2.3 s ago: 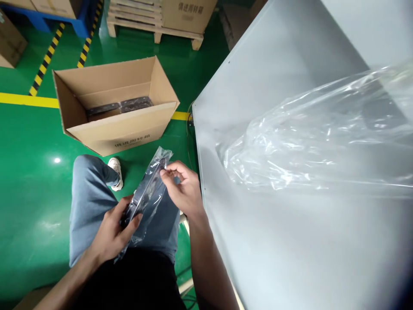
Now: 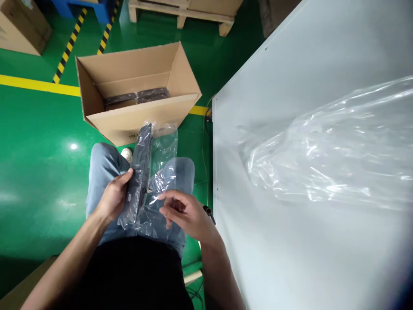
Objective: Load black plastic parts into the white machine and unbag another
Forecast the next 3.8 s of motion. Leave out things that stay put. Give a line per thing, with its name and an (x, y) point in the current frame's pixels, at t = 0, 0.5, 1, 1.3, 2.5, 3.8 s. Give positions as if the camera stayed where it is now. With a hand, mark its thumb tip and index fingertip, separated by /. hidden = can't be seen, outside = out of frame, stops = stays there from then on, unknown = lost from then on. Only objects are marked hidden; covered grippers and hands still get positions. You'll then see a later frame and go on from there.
long black plastic part: (138, 175) (138, 173) (136, 171) (138, 178) (137, 186) (155, 184)
small clear plastic bag: (152, 181) (150, 180) (152, 185) (154, 186) (155, 190) (163, 193)
left hand: (137, 167)/(142, 176) (139, 169)/(143, 175) (129, 173)/(146, 173) (141, 169)/(148, 182) (137, 177)/(146, 184) (155, 183)/(158, 179)
right hand: (157, 207)/(156, 200) (163, 210)/(161, 205) (179, 214)/(172, 205) (175, 215)/(170, 208) (196, 166)/(199, 162) (181, 150)/(179, 157)

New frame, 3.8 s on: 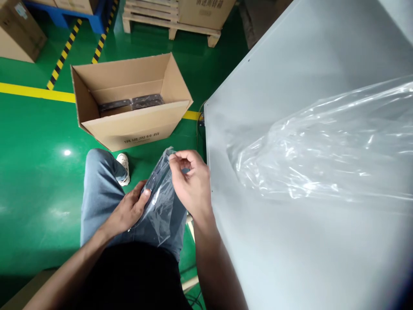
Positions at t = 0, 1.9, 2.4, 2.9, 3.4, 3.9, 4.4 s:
long black plastic part: (150, 188) (150, 189) (156, 191) (155, 180) (155, 174) (150, 181) (143, 188)
small clear plastic bag: (157, 196) (153, 200) (156, 190) (159, 182) (165, 174) (160, 179) (157, 187)
left hand: (150, 187)/(152, 183) (152, 172)/(160, 182) unknown
right hand: (172, 155)/(171, 161) (150, 150)/(149, 149) (151, 157)/(142, 153) (155, 188)/(154, 176) (156, 186)/(155, 173) (182, 167)/(197, 152) (191, 166)/(187, 172)

